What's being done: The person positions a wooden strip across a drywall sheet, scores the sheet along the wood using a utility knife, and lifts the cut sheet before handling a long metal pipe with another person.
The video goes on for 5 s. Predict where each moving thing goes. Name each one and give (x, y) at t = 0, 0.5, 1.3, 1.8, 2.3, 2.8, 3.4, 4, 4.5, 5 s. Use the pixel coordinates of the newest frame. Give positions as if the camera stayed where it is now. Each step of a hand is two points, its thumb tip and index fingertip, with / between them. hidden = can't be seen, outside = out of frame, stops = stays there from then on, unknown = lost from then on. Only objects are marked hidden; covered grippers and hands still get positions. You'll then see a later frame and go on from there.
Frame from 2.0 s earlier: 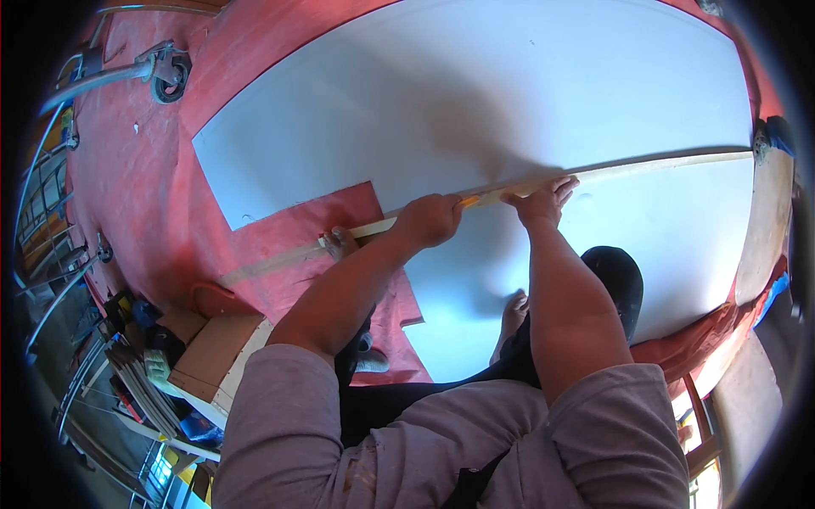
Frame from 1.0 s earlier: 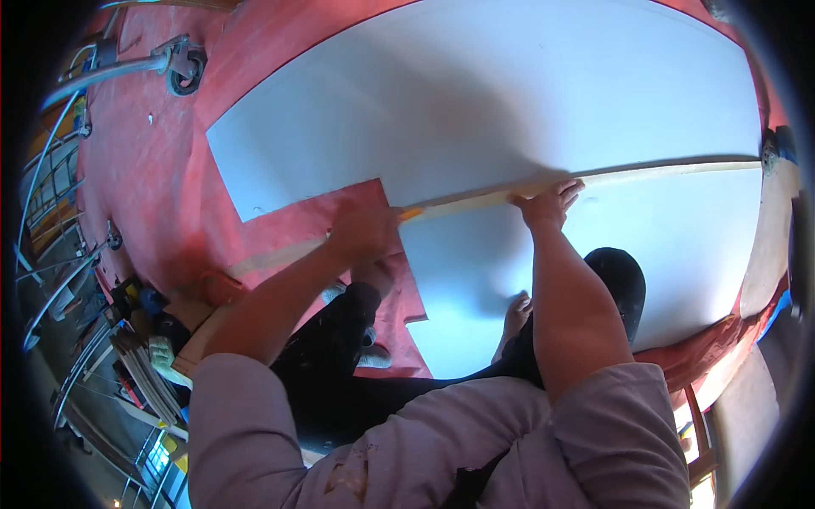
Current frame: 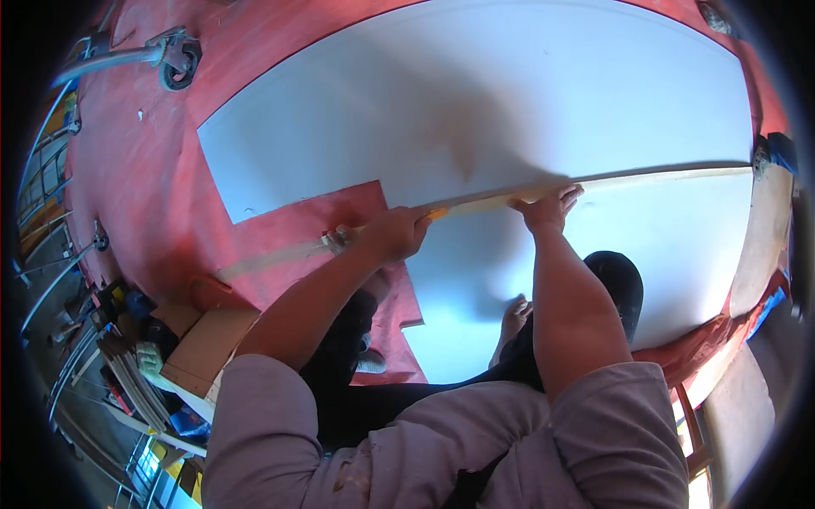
yellow utility knife: (436, 214) (475, 207) (381, 227) (373, 230) (365, 230) (353, 233) (267, 233) (266, 243) stops
long wooden strip: hidden hidden (528, 197) (526, 196) (524, 195) (522, 194) (528, 183) (554, 172) (472, 223) (155, 97)
left hand: (427, 220)/(427, 212) (469, 211)/(468, 204) (369, 233)/(370, 226) (364, 235)/(366, 225) (358, 234)/(360, 225) (344, 240)/(345, 231) (264, 256)/(252, 249) (320, 238)/(320, 224) (108, 411)/(107, 400) unknown

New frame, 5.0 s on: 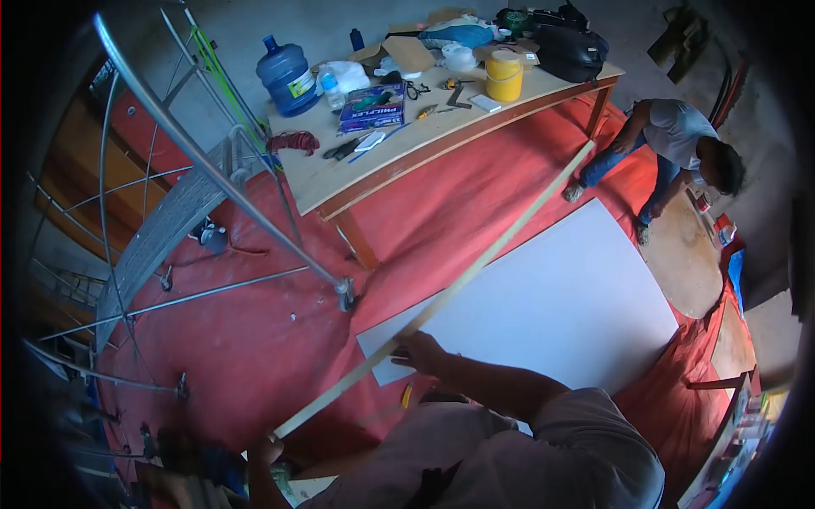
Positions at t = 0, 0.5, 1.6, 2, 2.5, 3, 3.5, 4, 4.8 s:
long wooden strip: (436, 305) (410, 260) (462, 221) stops
left hand: (276, 440)/(273, 435) (326, 352)/(320, 349) (379, 351)/(377, 345) (399, 365)/(397, 358) (407, 422)/(402, 415) (424, 454)/(417, 441) (424, 427)/(417, 421) (433, 393)/(425, 385) (413, 285)/(409, 277)
right hand: (395, 338)/(395, 338) (469, 376)/(473, 380) (450, 488)/(448, 495) (472, 491)/(471, 498) (514, 506)/outside outside (531, 483)/(526, 488) (507, 473)/(501, 477) (480, 404)/(483, 411)

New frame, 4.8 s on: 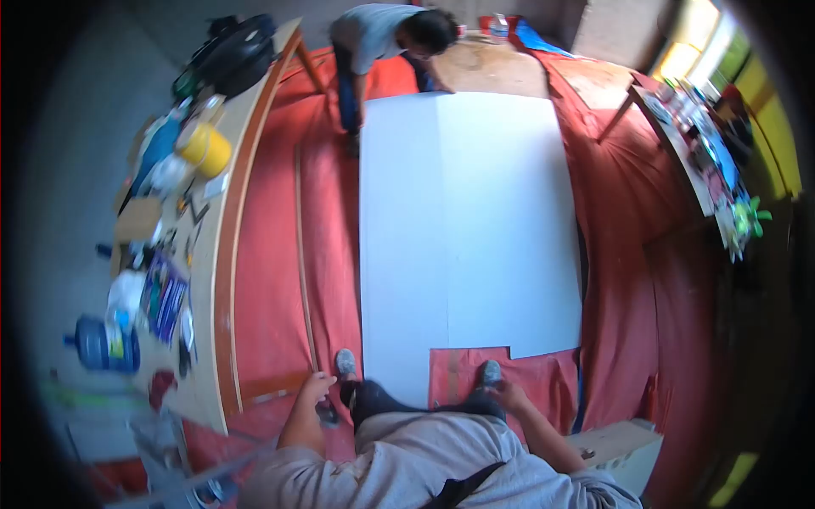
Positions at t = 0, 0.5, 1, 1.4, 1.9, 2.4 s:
white notched drywall sheet: (465, 229) (465, 229) (447, 272) (437, 280) (431, 254) (425, 232)
left hand: (336, 379)/(327, 375) (356, 322)/(349, 322) (377, 331)/(374, 330) (371, 335)/(369, 335) (367, 350)/(365, 351) (370, 370)/(366, 374)
right hand: (484, 391)/(494, 386) (397, 431)/(431, 424) (399, 439)/(434, 432) (403, 446)/(438, 438) (426, 449)/(457, 437) (390, 438)/(420, 434)

